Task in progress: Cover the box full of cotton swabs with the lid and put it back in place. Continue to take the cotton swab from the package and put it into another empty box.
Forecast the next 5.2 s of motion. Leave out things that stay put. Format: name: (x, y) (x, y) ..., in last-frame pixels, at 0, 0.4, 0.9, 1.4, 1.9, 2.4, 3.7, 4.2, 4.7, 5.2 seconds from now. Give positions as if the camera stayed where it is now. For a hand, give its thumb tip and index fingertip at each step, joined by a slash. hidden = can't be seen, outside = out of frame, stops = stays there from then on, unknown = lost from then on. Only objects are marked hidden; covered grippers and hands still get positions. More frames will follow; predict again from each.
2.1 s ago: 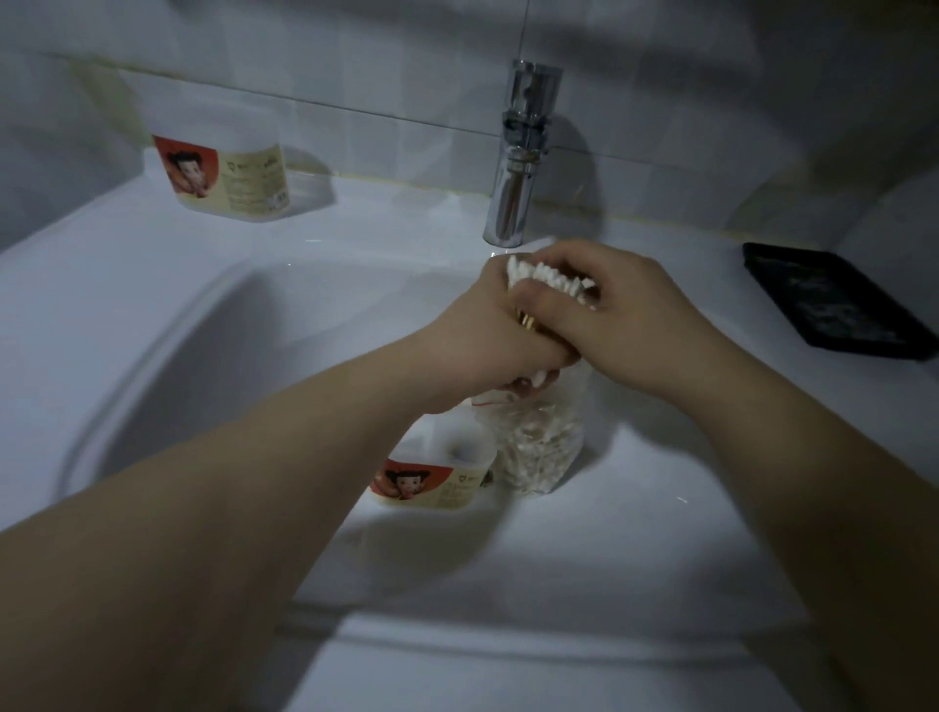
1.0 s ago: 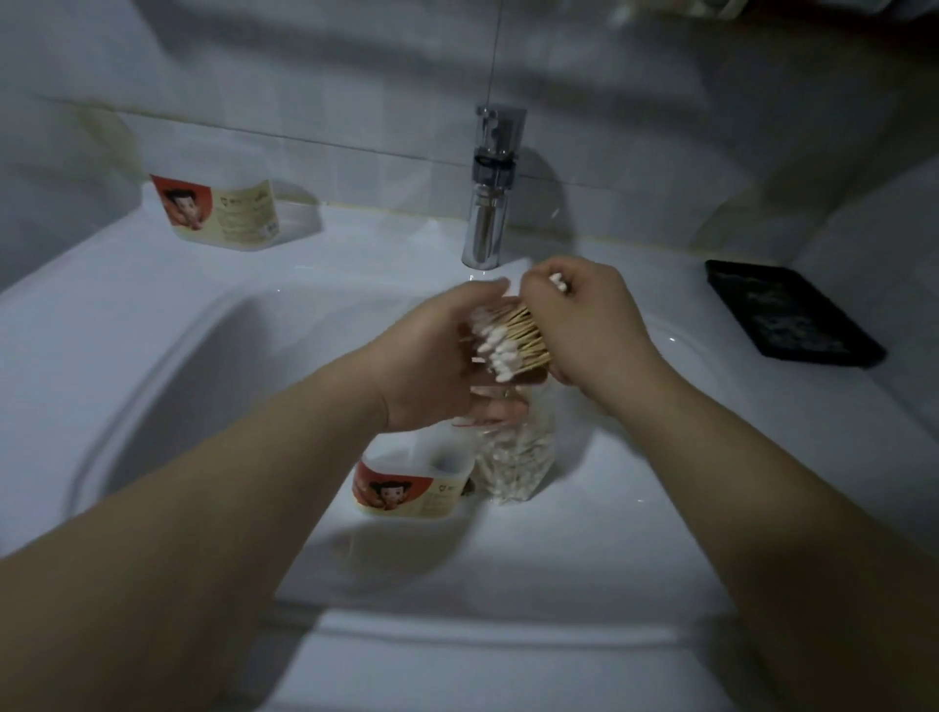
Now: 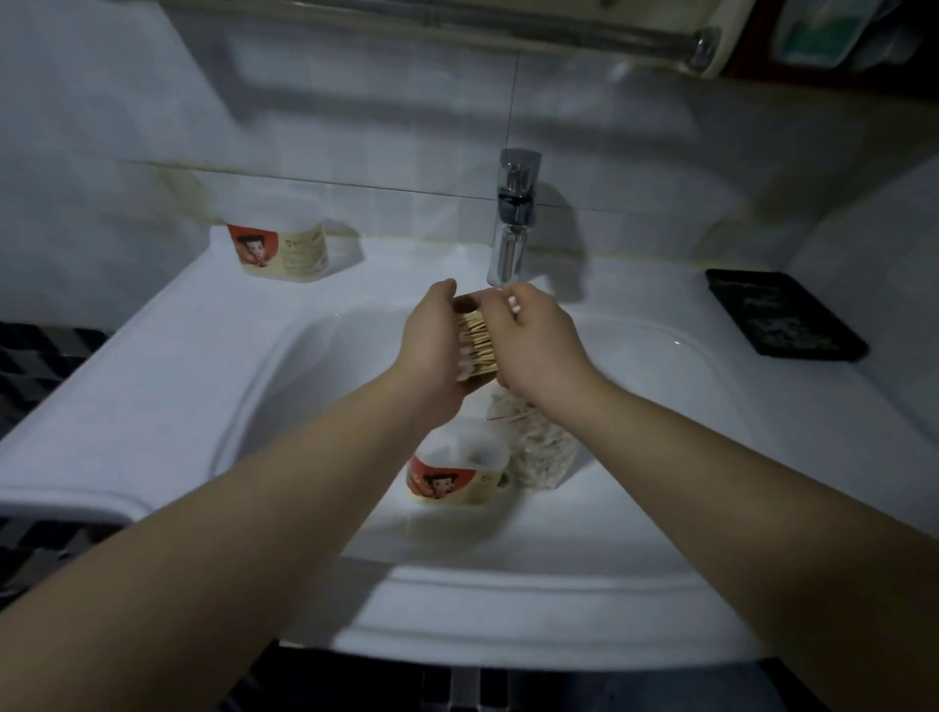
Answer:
thick bundle of cotton swabs: (478, 342) (435, 388) (463, 427) (473, 442) (477, 455) (471, 444) (482, 446) stops
left hand: (456, 284)/(495, 304) (397, 344)/(404, 345) (429, 423)/(408, 380) (423, 427)/(416, 378) (426, 430)/(430, 368) (427, 420)/(430, 365) (527, 382)/(516, 378) (503, 389)/(511, 383) (524, 362)/(518, 353) (529, 379)/(526, 359)
right hand: (489, 285)/(479, 308) (427, 342)/(446, 359) (447, 386)/(470, 391) (452, 410)/(470, 410) (463, 425)/(482, 428) (452, 401)/(476, 402) (530, 413)/(516, 399) (514, 416)/(531, 419) (538, 387)/(525, 385) (541, 369)/(534, 360)

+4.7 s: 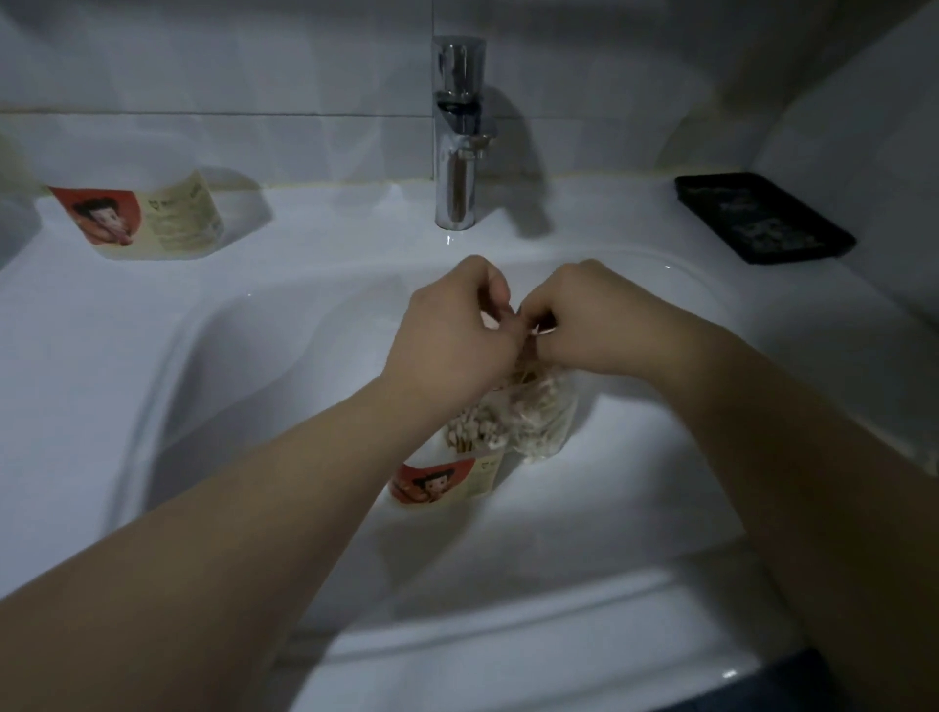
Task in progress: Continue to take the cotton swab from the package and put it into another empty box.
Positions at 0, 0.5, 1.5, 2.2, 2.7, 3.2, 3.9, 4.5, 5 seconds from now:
small bunch of cotton swabs: hidden (522, 326) (525, 303) (514, 302) (498, 293) (503, 293) (465, 264) stops
left hand: (509, 317)/(502, 307) (516, 335)/(507, 312) (518, 317)/(534, 315) (507, 316)/(515, 340) (495, 305)/(515, 327) (501, 305)/(521, 331) (469, 265)/(492, 280) (457, 248)/(475, 278) (464, 266)/(485, 287)
right hand: (527, 343)/(510, 343) (529, 321)/(521, 312) (520, 283)/(518, 266) (513, 282)/(516, 272) (577, 254)/(563, 236) (527, 295)/(505, 232) (496, 318)/(491, 316) (501, 300)/(498, 324) (507, 355)/(501, 341)

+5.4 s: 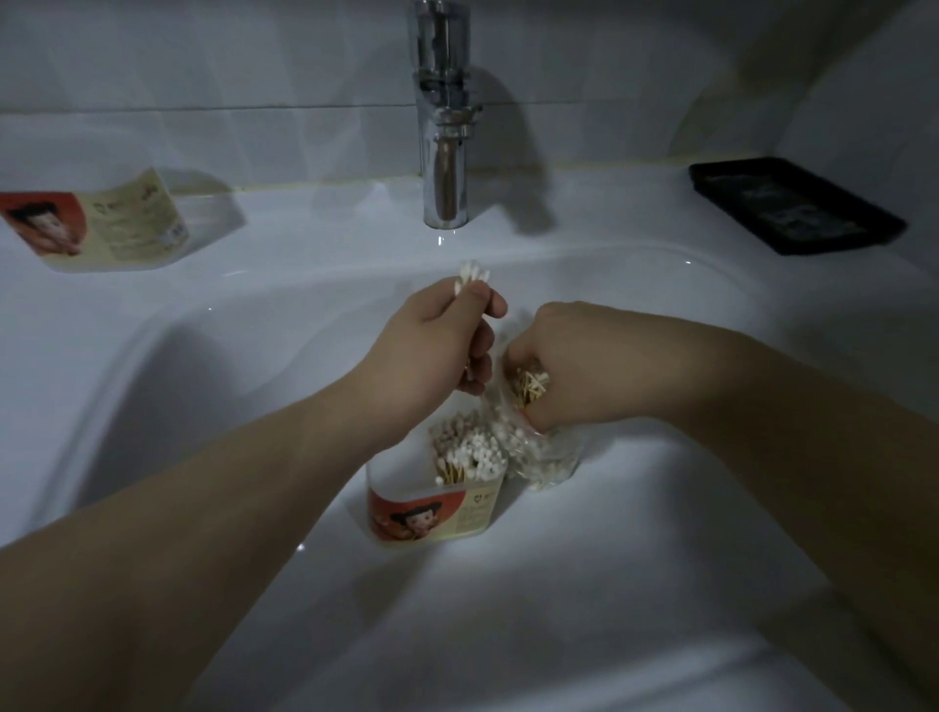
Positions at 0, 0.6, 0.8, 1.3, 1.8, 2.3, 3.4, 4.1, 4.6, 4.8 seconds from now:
small bunch of cotton swabs: (471, 285) (484, 297) (490, 300) (494, 303) (497, 307) (486, 297) (497, 298) (495, 302) (489, 290) (492, 294)
clear plastic swab bag: (543, 443) (543, 443) (543, 443) (552, 435) (552, 420) stops
left hand: (478, 281)/(500, 314) (490, 295)/(496, 341) (494, 301)/(504, 346) (498, 301)/(508, 348) (502, 304)/(514, 349) (490, 295)/(506, 330) (507, 295)/(508, 347) (504, 290)/(521, 339) (504, 283)/(527, 336) (504, 290)/(517, 334)
right hand: (515, 407)/(515, 393) (532, 389)/(519, 387) (540, 374)/(560, 375) (512, 380)/(550, 390) (551, 336)/(536, 336) (560, 299)/(544, 296) (537, 326)/(523, 310) (553, 317)/(533, 295) (534, 307)/(519, 274) (536, 295)/(524, 261)

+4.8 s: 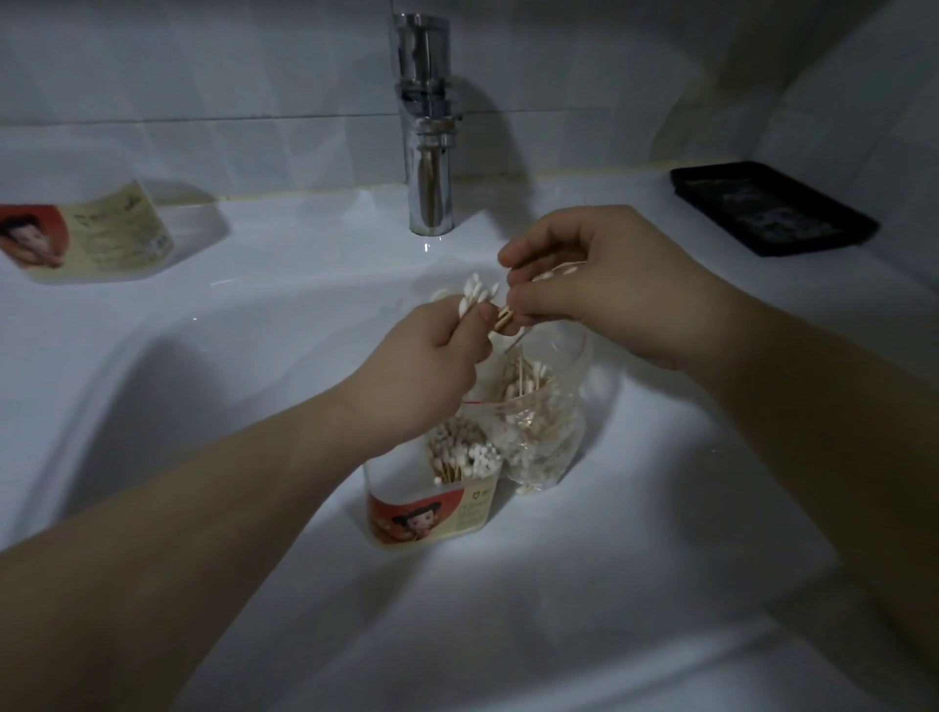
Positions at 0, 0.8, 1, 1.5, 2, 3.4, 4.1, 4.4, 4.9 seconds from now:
small bunch of cotton swabs: (477, 299) (488, 292) (482, 290) (441, 293) (444, 312) (451, 295) (422, 259) (462, 287) (439, 262)
left hand: (488, 295)/(502, 338) (498, 290)/(512, 331) (491, 290)/(505, 328) (483, 276)/(453, 328) (480, 355)/(454, 345) (482, 327)/(459, 323) (472, 256)/(438, 290) (525, 321)/(493, 315) (463, 260)/(467, 265)
right hand: (519, 300)/(507, 266) (521, 257)/(516, 236) (514, 263)/(495, 244) (520, 315)/(491, 326) (521, 350)/(495, 357) (502, 375)/(508, 385) (532, 313)/(533, 307) (524, 324)/(519, 311) (536, 278)/(533, 269)

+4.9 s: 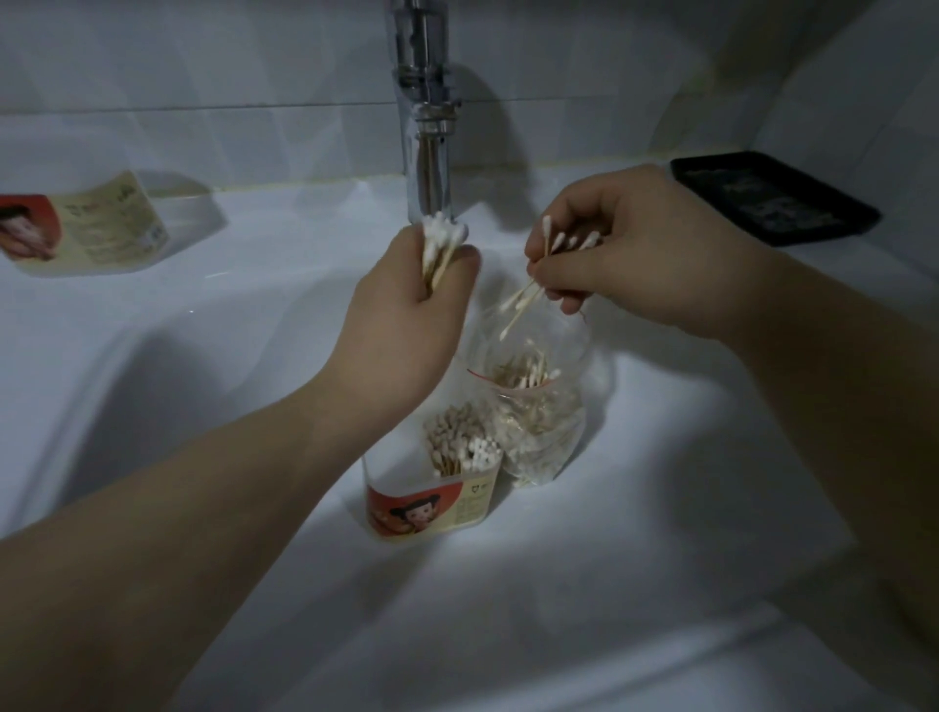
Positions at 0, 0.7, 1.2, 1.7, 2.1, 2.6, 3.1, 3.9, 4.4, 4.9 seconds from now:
small bunch of cotton swabs: (439, 252) (481, 303) (455, 289) (412, 241) (450, 273) (470, 272) (483, 289) (470, 287) (452, 289) (446, 282)
left hand: (464, 250)/(467, 255) (501, 307)/(488, 357) (470, 294)/(471, 328) (438, 199)/(451, 311) (533, 286)/(456, 332) (482, 304)/(486, 287) (494, 309)/(507, 341) (497, 290)/(496, 322) (477, 293)/(478, 331) (481, 259)/(461, 323)
right hand: (538, 268)/(535, 259) (553, 273)/(539, 260) (582, 243)/(569, 231) (554, 279)/(537, 272) (534, 273)/(522, 263) (523, 253)/(532, 225) (527, 261)/(526, 224) (498, 261)/(466, 212) (462, 300)/(436, 255) (494, 220)/(476, 252)

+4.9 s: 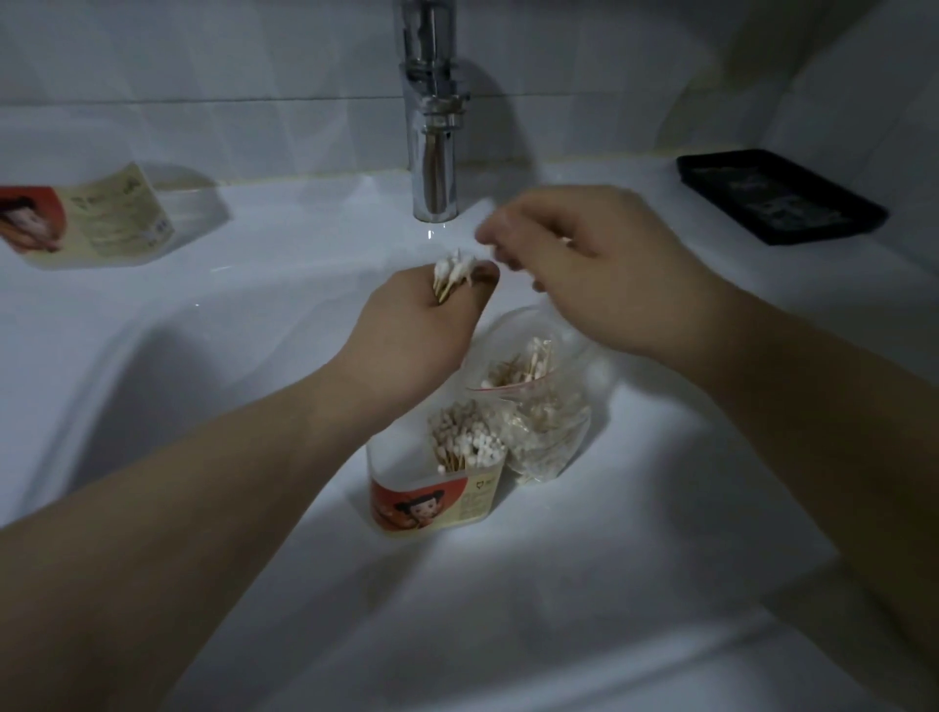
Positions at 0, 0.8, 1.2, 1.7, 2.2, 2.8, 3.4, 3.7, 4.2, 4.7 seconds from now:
small bunch of cotton swabs: (452, 277) (456, 290) (461, 290) (461, 290) (465, 298) (458, 294) (487, 295) (487, 311) (469, 290) (477, 291)
clear plastic swab bag: (538, 399) (538, 399) (539, 418) (536, 405) (537, 418) (536, 400) stops
left hand: (488, 255)/(467, 319) (493, 265)/(486, 340) (516, 287)/(491, 340) (487, 318)/(472, 333) (487, 326)/(468, 341) (481, 317)/(462, 329) (530, 299)/(502, 331) (519, 333)/(499, 348) (499, 311)/(484, 322) (494, 330)/(518, 329)
right hand: (502, 215)/(483, 247) (519, 406)/(531, 401) (532, 359)/(553, 373) (525, 320)/(512, 322) (556, 391)/(526, 404) (554, 313)/(536, 316) (556, 308)/(519, 321) (551, 294)/(519, 308) (549, 267)/(531, 280) (566, 257)/(532, 264)

